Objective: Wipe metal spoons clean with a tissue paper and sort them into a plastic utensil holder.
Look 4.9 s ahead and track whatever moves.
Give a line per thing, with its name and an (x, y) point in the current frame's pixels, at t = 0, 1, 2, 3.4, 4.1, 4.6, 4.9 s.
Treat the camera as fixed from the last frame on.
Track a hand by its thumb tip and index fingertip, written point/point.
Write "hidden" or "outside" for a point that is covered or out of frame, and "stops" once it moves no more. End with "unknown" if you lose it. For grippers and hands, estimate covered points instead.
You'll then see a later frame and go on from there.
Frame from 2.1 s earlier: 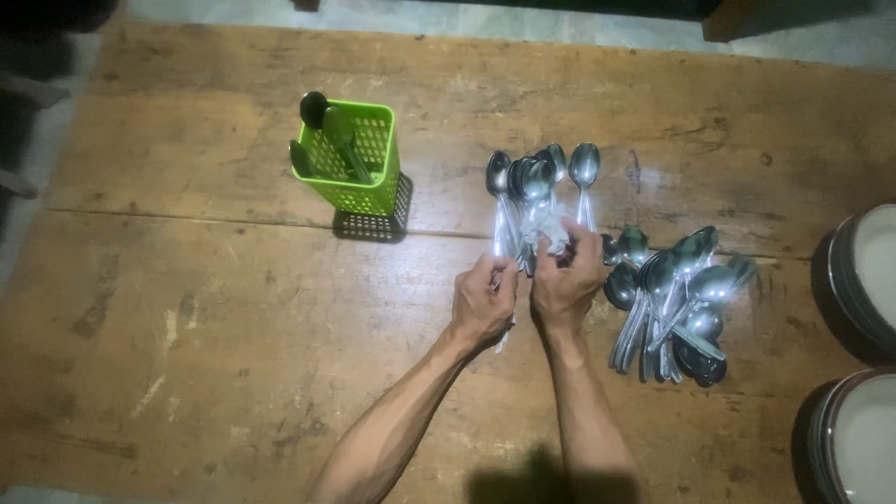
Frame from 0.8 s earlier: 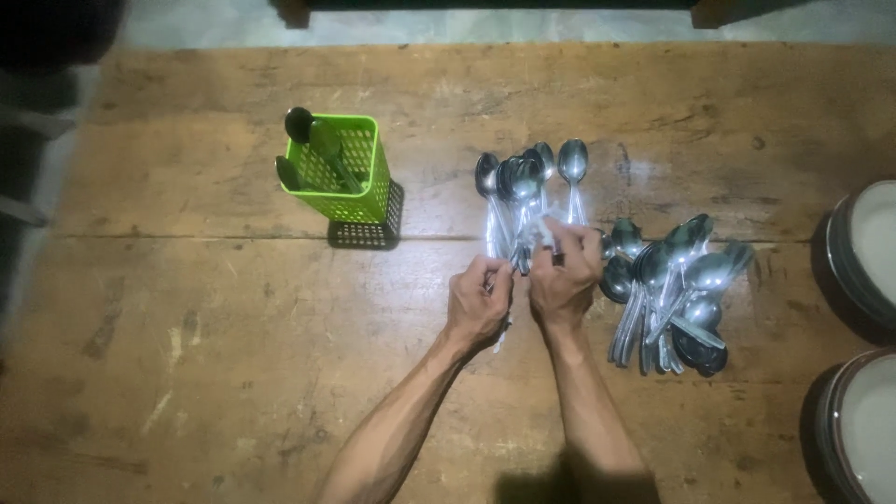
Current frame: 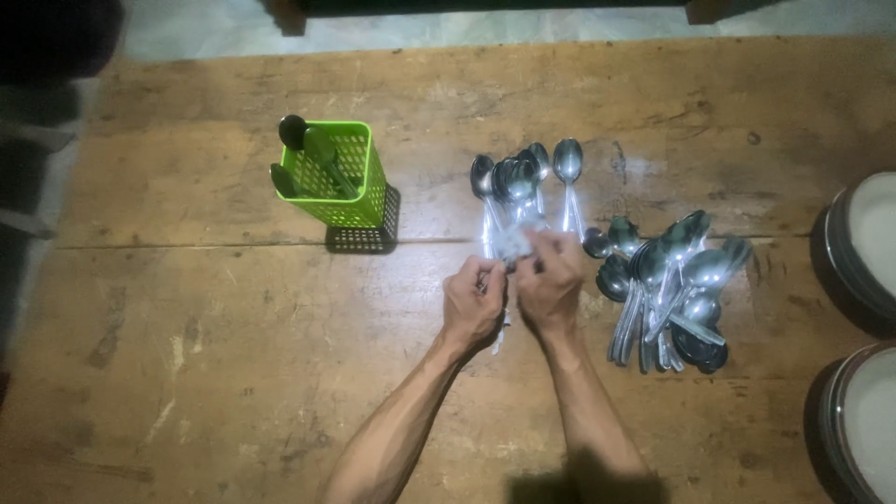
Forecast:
crumpled white tissue: (517, 242) (521, 238) (530, 239) (528, 252) (490, 286) (472, 296) (473, 303)
metal spoon: hidden (508, 246) (523, 249) (520, 259) (489, 279) (455, 254) (436, 247)
left hand: (500, 265)/(498, 268) (501, 265)/(503, 276) (507, 267)/(509, 277) (507, 265)/(506, 275) (478, 247)/(477, 238) (446, 234)/(448, 231) (421, 227)/(423, 221)
right hand: (524, 247)/(526, 229) (540, 241)/(533, 225) (548, 234)/(541, 226) (522, 245)/(522, 243) (483, 269)/(484, 277) (467, 283)/(467, 288) (465, 291)/(465, 292)

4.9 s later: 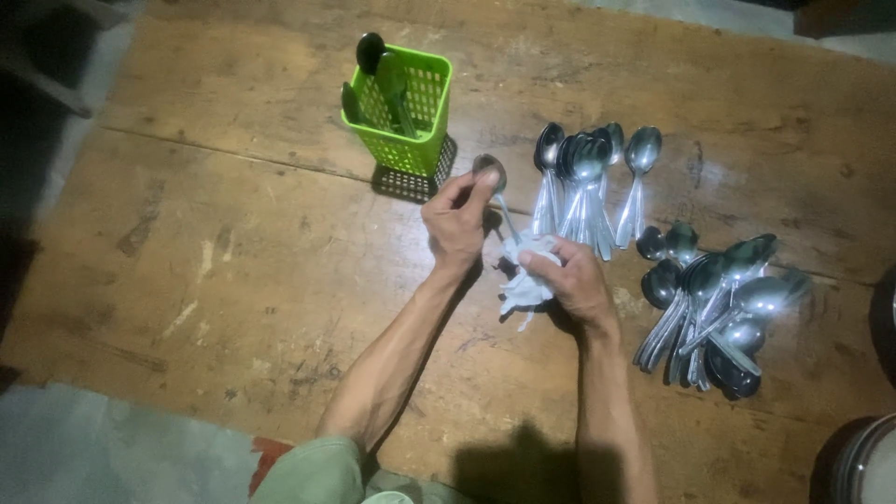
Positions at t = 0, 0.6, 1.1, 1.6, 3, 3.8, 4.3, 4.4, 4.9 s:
crumpled white tissue: (526, 272) (530, 262) (533, 243) (537, 245) (545, 249) (525, 239) (550, 244) stops
metal spoon: (501, 206) (526, 219) (517, 214) (365, 102) hidden hidden hidden hidden hidden
left hand: (492, 181)/(494, 176) (518, 198)/(518, 192) (506, 183)/(506, 169) (341, 81)/(335, 69) (399, 66)/(410, 53) (590, 122)/(586, 118) (751, 312)/(733, 310) (746, 313)/(721, 310) (719, 306)/(712, 307)
right hand: (522, 257)/(519, 259) (531, 246)/(526, 249) (541, 230)/(536, 221) (538, 234)/(533, 228) (542, 236)/(532, 233) (540, 242)/(533, 225) (555, 236)/(556, 216) (556, 236)/(555, 217) (561, 231)/(558, 216)

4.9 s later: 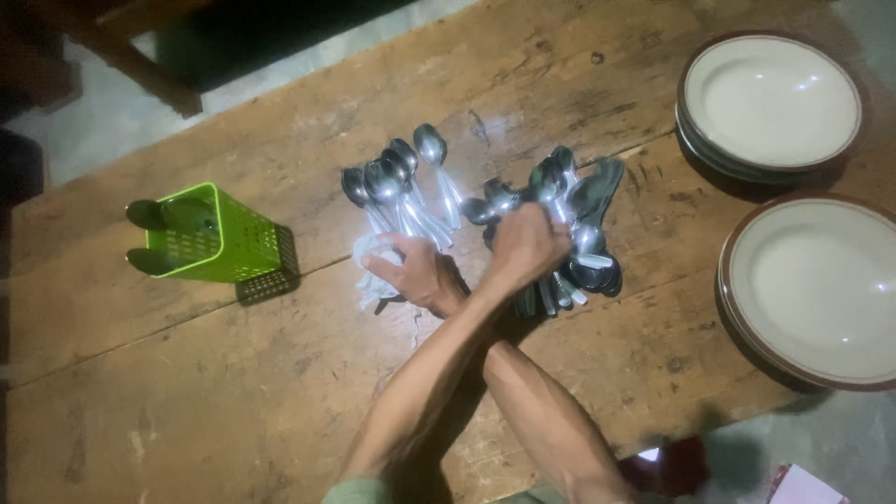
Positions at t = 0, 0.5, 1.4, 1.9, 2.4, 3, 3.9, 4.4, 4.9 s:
crumpled white tissue: (375, 269) (399, 216) (363, 242) (381, 242) (401, 234) (401, 233) (375, 249) (384, 247) (428, 211)
left hand: (549, 241)/(546, 244) (353, 248)/(356, 248) (370, 265)/(370, 266) (381, 267)/(381, 271) (384, 269)/(382, 271) (385, 269)/(385, 271) (384, 267)/(384, 270) (381, 269)/(382, 274) (373, 266)/(377, 270)
right hand: (366, 260)/(371, 247) (417, 208)/(408, 207) (377, 258)/(372, 244) (387, 245)/(387, 234) (410, 233)/(409, 222) (410, 233)/(409, 222) (383, 256)/(382, 240) (390, 247)/(391, 233) (433, 216)/(442, 194)

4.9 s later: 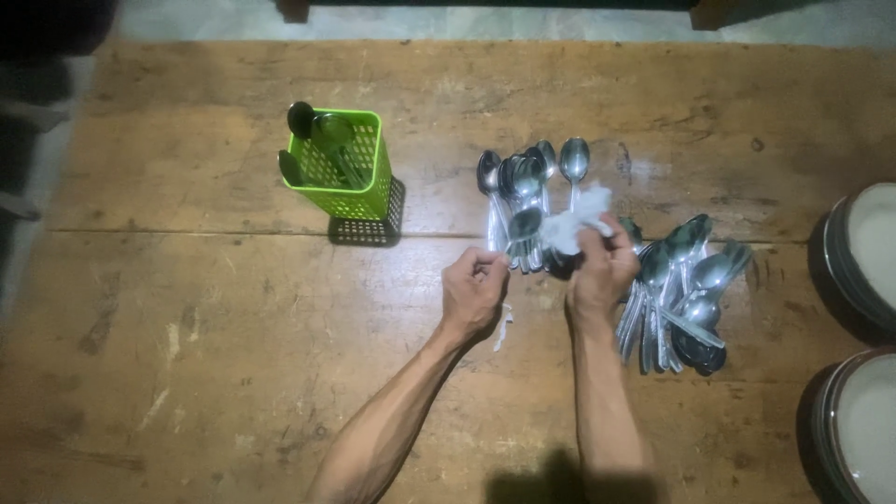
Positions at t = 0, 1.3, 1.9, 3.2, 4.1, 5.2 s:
crumpled white tissue: (574, 224) (531, 225) (526, 225) (514, 220) (515, 231) (522, 253)
metal spoon: (510, 246) (518, 244) (514, 243) (509, 236) (513, 246) (520, 269)
left hand: (505, 258)/(503, 263) (510, 260)/(508, 266) (506, 261)/(505, 264) (504, 254)/(504, 259) (512, 265)/(510, 270) (519, 287)/(518, 291)
right hand: (581, 231)/(594, 213) (561, 222)/(548, 214) (553, 219)/(542, 210) (537, 216)/(524, 200) (541, 228)/(525, 213) (548, 249)/(532, 229)

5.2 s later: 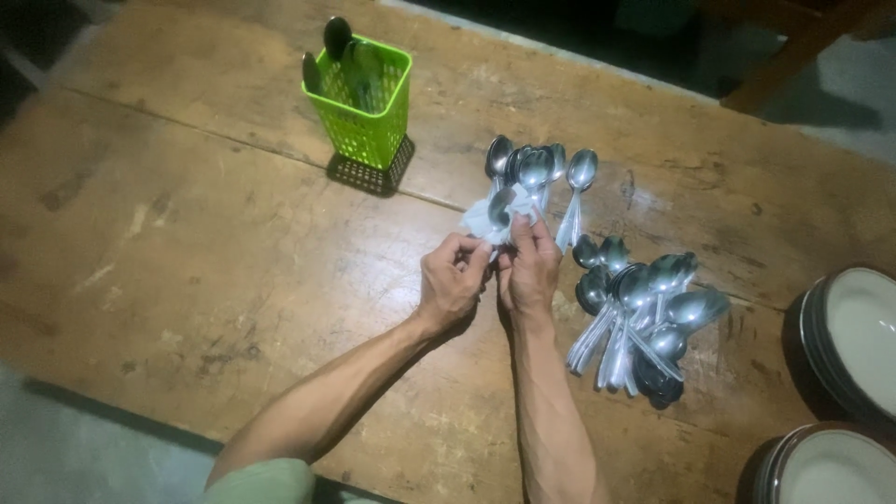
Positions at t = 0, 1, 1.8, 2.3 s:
crumpled white tissue: (500, 216) (499, 210) (525, 187) (544, 182)
metal spoon: (493, 230) (489, 236) (513, 213) (551, 141)
left hand: (487, 245)/(485, 252) (475, 224)/(475, 238) (528, 145)/(533, 140) (558, 106)/(565, 98)
right hand: (525, 216)/(516, 197) (505, 213)/(508, 195) (526, 180)/(525, 175) (559, 170)/(549, 160)

